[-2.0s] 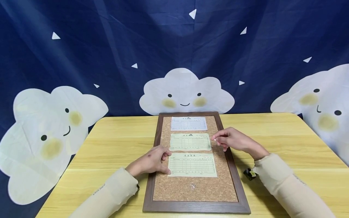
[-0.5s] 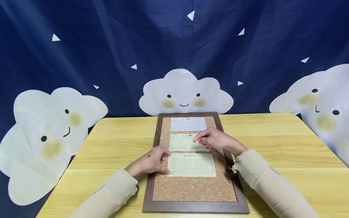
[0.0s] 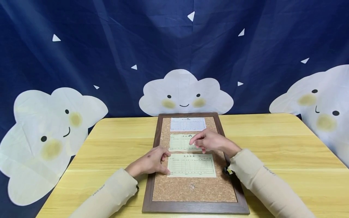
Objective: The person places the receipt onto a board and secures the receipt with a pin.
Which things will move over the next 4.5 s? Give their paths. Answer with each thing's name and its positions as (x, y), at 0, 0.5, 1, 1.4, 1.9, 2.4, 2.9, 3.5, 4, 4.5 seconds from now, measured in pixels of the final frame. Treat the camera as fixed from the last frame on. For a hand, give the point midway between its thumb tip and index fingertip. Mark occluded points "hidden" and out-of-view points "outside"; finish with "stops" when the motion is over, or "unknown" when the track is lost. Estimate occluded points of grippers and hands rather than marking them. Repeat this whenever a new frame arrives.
small clear push pin: (193, 144) (190, 147) (189, 150) (189, 152) stops
right hand: (192, 145) (189, 148) (188, 150) (187, 152) (187, 153) stops

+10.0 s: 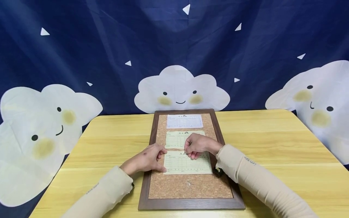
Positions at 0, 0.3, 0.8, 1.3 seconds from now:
right hand: (185, 154) (185, 154) (188, 152) (194, 149)

